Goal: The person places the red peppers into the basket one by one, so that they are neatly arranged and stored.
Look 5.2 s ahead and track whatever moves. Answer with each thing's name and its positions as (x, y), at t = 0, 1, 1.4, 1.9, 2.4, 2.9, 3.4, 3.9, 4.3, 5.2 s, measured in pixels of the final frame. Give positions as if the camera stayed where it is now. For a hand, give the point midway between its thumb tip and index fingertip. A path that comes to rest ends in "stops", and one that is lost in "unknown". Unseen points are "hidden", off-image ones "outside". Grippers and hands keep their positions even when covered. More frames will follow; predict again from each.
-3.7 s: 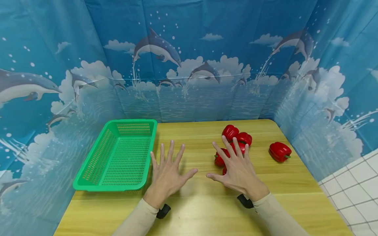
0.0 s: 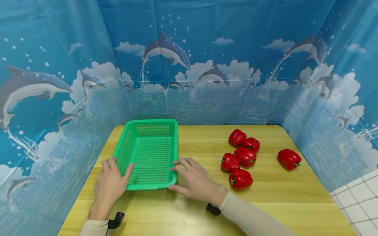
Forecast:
green plastic basket: (148, 155) (169, 152) (179, 151) (189, 151) stops
red bell pepper: (241, 179) (241, 179) (241, 179) (241, 179) (241, 179) (241, 179) (241, 178) (242, 178) (244, 176) (234, 151)
left hand: (129, 161) (152, 155) (162, 154) (174, 154) stops
right hand: (176, 178) (199, 172) (212, 170) (224, 168) (226, 167) (241, 170) (241, 180) (242, 179) (245, 176) (236, 149)

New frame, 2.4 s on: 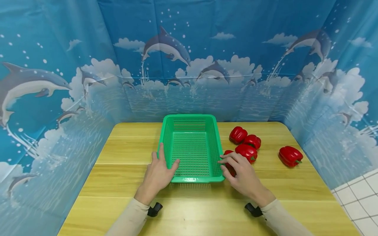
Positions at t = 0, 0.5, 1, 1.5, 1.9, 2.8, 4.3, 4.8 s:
red bell pepper: (242, 176) (242, 176) (241, 176) (242, 176) (245, 174) (235, 149) (187, 123) (179, 128)
right hand: (227, 165) (241, 167) (241, 177) (243, 177) (246, 174) (237, 147) (190, 124) (184, 127)

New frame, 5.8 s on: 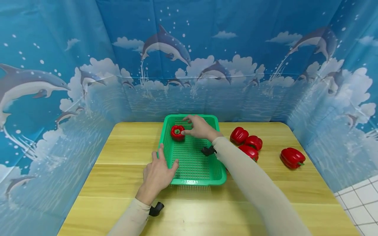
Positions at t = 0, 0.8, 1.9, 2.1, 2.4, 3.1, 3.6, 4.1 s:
right hand: (188, 126) (222, 138) (233, 161) (233, 161) (233, 161) (233, 161) (233, 160) (235, 157)

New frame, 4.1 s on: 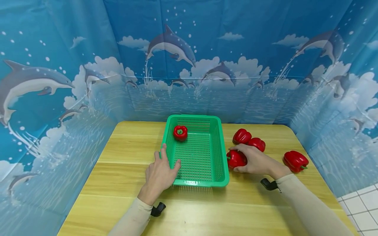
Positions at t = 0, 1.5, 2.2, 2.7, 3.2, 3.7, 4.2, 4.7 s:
red bell pepper: (236, 159) (236, 145) (224, 137) (211, 133) (200, 131) (195, 129) stops
right hand: (238, 159) (239, 144) (228, 137) (216, 133) (205, 131) (199, 130) stops

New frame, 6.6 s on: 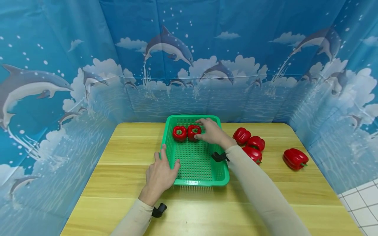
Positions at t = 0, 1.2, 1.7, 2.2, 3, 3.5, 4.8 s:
right hand: (201, 129) (213, 136) (228, 141) (241, 145) (252, 153) (253, 154) (254, 155)

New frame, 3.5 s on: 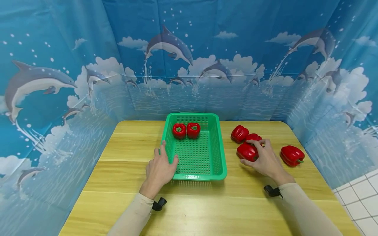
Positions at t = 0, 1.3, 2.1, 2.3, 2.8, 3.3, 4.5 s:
red bell pepper: (247, 152) (247, 153) (246, 154) (245, 153) (241, 149) (239, 145) (214, 133)
right hand: (250, 151) (252, 152) (252, 153) (251, 152) (249, 149) (246, 144) (221, 132)

